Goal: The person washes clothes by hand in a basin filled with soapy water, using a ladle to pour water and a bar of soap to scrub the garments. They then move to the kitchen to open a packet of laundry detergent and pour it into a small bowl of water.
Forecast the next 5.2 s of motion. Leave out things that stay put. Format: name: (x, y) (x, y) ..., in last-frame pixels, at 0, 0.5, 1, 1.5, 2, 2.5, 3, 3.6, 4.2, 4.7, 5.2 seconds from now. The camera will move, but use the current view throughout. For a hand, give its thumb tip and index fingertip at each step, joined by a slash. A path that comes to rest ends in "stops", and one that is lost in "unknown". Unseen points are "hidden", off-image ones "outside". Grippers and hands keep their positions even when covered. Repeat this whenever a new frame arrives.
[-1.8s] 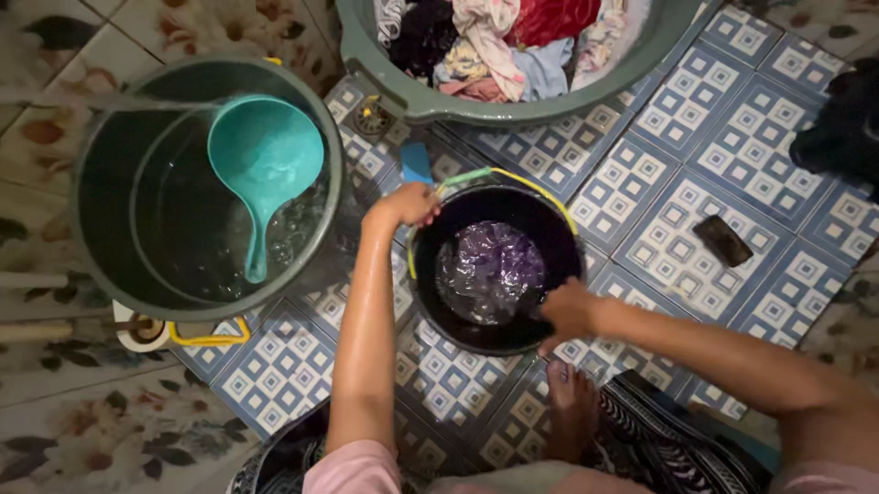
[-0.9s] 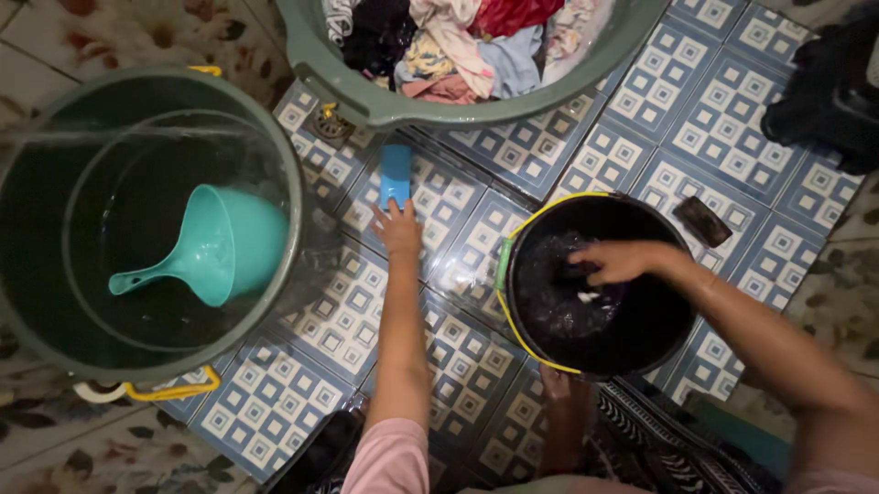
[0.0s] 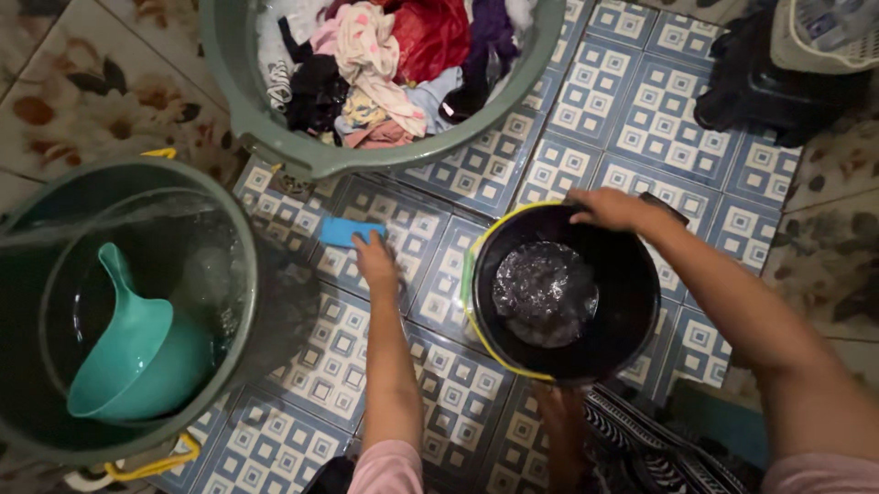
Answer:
black bucket with yellow handle: (564, 292) (609, 206) (602, 193) (635, 174) (666, 84) (671, 47) stops
blue scrub brush: (352, 233) (354, 235) (479, 259) (469, 228) (499, 149) hidden hidden hidden hidden hidden hidden
pile of mixed-colour clothes: (391, 71) (391, 71) (391, 71) (391, 71) (391, 71) (380, 50) (390, 63) (408, 69) (390, 21) (389, 31) (413, 54)
left hand: (392, 252)/(380, 233) (391, 244)/(392, 228) (509, 246)/(508, 220) (511, 223)/(507, 194) (503, 205)/(520, 179) (390, 31)/(349, 23) (377, 46)/(342, 30) (386, 42)/(346, 34) (373, 25)/(320, 17) (396, 100)/(346, 70) (412, 96)/(384, 94)
right hand: (574, 219)/(571, 200) (666, 167)/(671, 139) (630, 139)/(637, 132) (605, 106)/(613, 98) (726, 104)/(735, 97) (428, 43)/(441, 50) (400, 60)/(410, 49) (381, 105)/(389, 104) (377, 46)/(366, 24) (364, 18)/(343, 2) outside

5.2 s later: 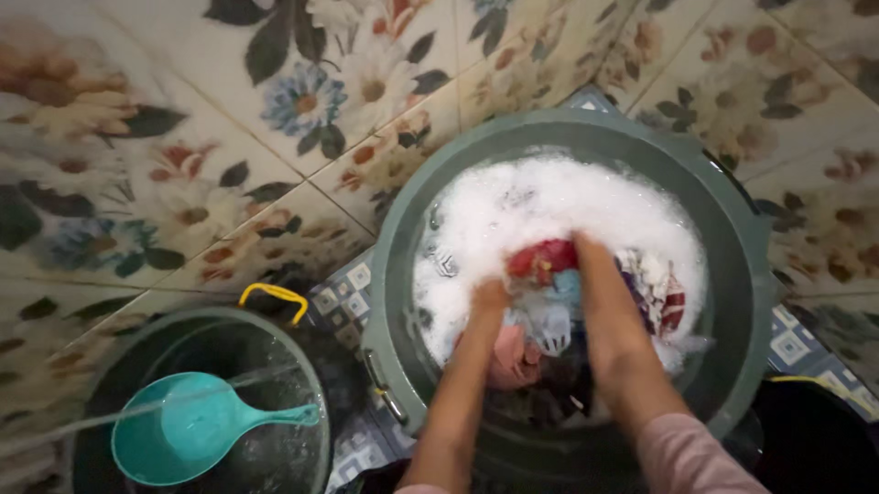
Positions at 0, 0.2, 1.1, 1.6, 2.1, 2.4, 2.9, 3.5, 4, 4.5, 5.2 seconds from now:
pile of mixed-colour clothes: (552, 302) (553, 304) (548, 298) (559, 294) (565, 285) (559, 278) (561, 312) (555, 281) (554, 296) (548, 317) (555, 298)
left hand: (530, 318)/(507, 283) (530, 308)/(507, 276) (519, 263)/(492, 223) (522, 263)/(504, 247) (502, 261)/(488, 249) (505, 289)/(492, 275) (570, 324)/(568, 276) (562, 275)/(545, 253) (548, 312)/(535, 283) (539, 306)/(531, 273) (524, 267)/(510, 249)
right hand: (551, 212)/(547, 193) (547, 257)/(545, 237) (520, 222)/(533, 216) (515, 256)/(526, 240) (485, 307)/(491, 289) (490, 280)/(499, 261) (582, 343)/(582, 334) (560, 257)/(567, 252) (585, 270)/(585, 267) (544, 312)/(548, 287) (535, 225)/(540, 200)

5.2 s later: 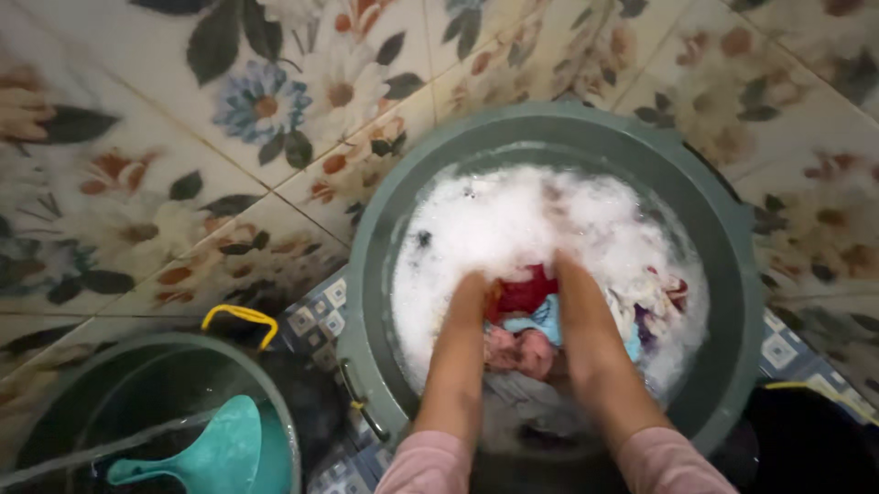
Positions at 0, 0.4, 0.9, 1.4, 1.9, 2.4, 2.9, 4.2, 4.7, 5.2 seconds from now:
pile of mixed-colour clothes: (543, 309) (541, 317) (542, 289) (545, 294) (547, 291) (550, 313) (564, 295) (556, 309) (540, 303) (539, 298)
left hand: (509, 278)/(494, 260) (508, 274)/(494, 254) (501, 334)/(485, 302) (491, 320)/(485, 297) (484, 338)/(477, 320) (458, 313)/(454, 293) (477, 326)/(470, 314) (477, 301)/(472, 292) (476, 299)/(472, 292) (478, 307)/(474, 299)
right hand: (519, 234)/(523, 208) (508, 331)/(504, 300) (500, 279)/(506, 237) (503, 361)/(500, 317) (496, 299)/(500, 286) (516, 395)/(497, 374) (446, 254)/(446, 232) (485, 274)/(502, 275) (526, 260)/(539, 218) (546, 332)/(550, 285)

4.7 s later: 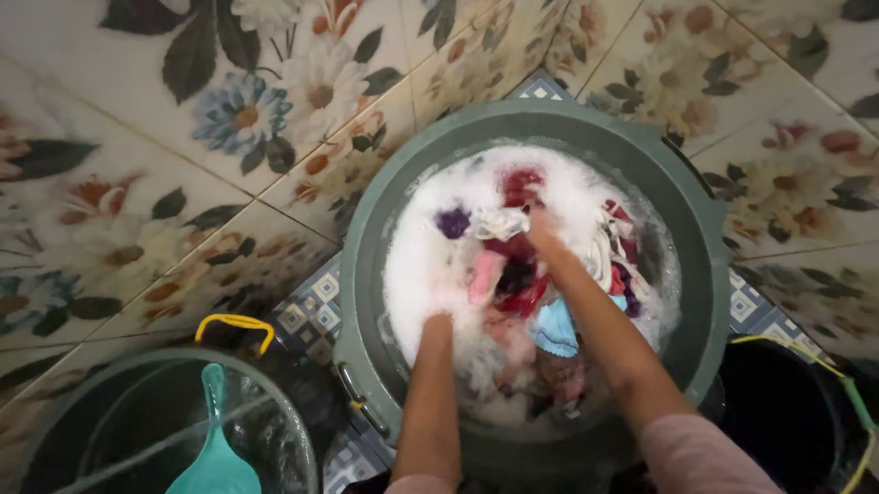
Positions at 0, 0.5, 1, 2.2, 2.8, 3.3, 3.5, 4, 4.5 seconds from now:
teal plastic ladle: (216, 465) (216, 465) (216, 465) (216, 465) (216, 465) (216, 465) (216, 465) (216, 465) outside
pile of mixed-colour clothes: (529, 281) (528, 277) (519, 264) (517, 255) (523, 256) (530, 261) (525, 264) stops
left hand: (467, 282)/(462, 275) (469, 290)/(464, 283) (472, 289)/(467, 283) (531, 337)/(526, 330) (491, 296)/(486, 293) (493, 316)/(488, 315) (496, 325)/(492, 325) (481, 318)/(481, 305) (399, 399)/(371, 374)
right hand: (513, 241)/(523, 199) (538, 310)/(539, 265) (544, 251)/(562, 229) (535, 300)/(539, 272) (480, 274)/(479, 223) (542, 250)/(546, 209) (534, 246)/(535, 234) (409, 270)/(394, 252) (234, 445)/(221, 426)

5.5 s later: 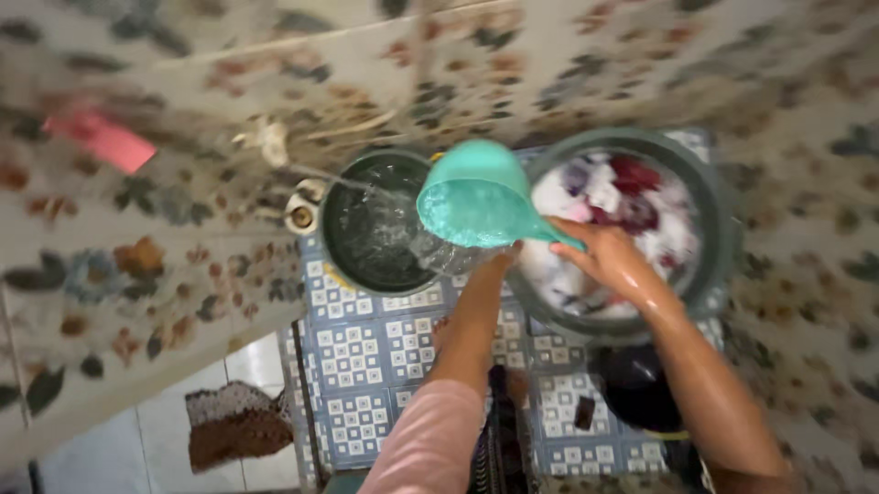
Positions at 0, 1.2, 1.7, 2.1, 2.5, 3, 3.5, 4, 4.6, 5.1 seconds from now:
teal plastic ladle: (478, 199) (661, 187) (751, 240) (680, 228) (560, 200) (443, 238) (441, 245) (396, 214) (382, 248) (444, 230)
left hand: (518, 247)/(514, 239) (680, 243)/(668, 258) (744, 303)/(739, 282) (650, 259)/(660, 243) (578, 238)/(571, 231) (406, 268)/(414, 261) (340, 356)/(341, 354) (388, 381)/(389, 377) (408, 368)/(411, 379) (410, 379)/(409, 376)
right hand: (557, 252)/(553, 220) (673, 306)/(691, 288) (693, 256)/(714, 248) (668, 254)/(686, 242) (586, 266)/(593, 255) (448, 283)/(458, 266) (417, 270)/(419, 260) (390, 265)/(386, 252) (388, 279)/(369, 268) (424, 278)/(421, 268)

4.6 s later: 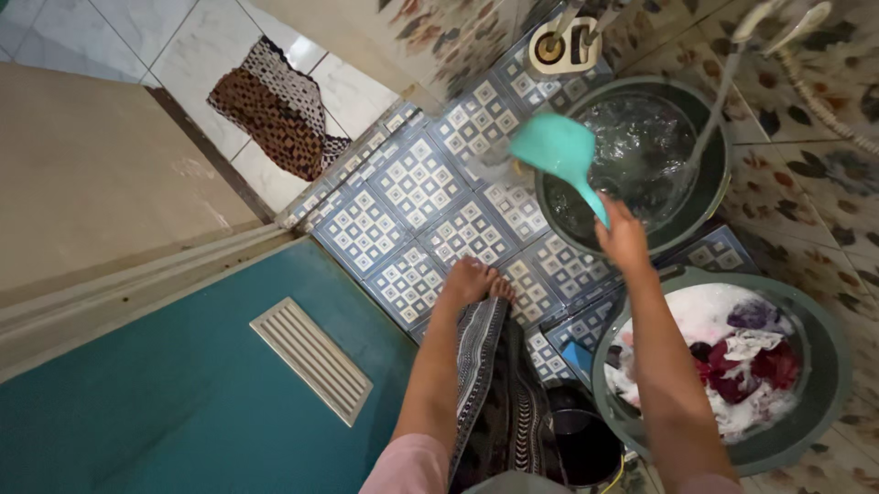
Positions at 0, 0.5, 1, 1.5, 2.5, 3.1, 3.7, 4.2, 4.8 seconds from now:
teal plastic ladle: (558, 151) (602, 197) (589, 232) (565, 271) (603, 167) stops
cream plastic tap: (776, 23) (776, 23) (776, 23) (776, 23) (776, 23) (776, 23) (776, 23) (791, 9) (771, 7)
left hand: (493, 273)/(480, 278) (486, 282)/(484, 276) (438, 295)/(435, 292) (490, 301)/(492, 288) (502, 429)/(502, 421) outside (250, 424)/(284, 416) (515, 282)/(517, 270) (426, 252)/(427, 235)
right hand: (598, 219)/(602, 192) (593, 238)/(598, 227) (605, 306)/(604, 277) (580, 337)/(592, 308) (605, 483)/(606, 479) outside outside (727, 69)/(780, 5) (674, 44)/(695, 25)

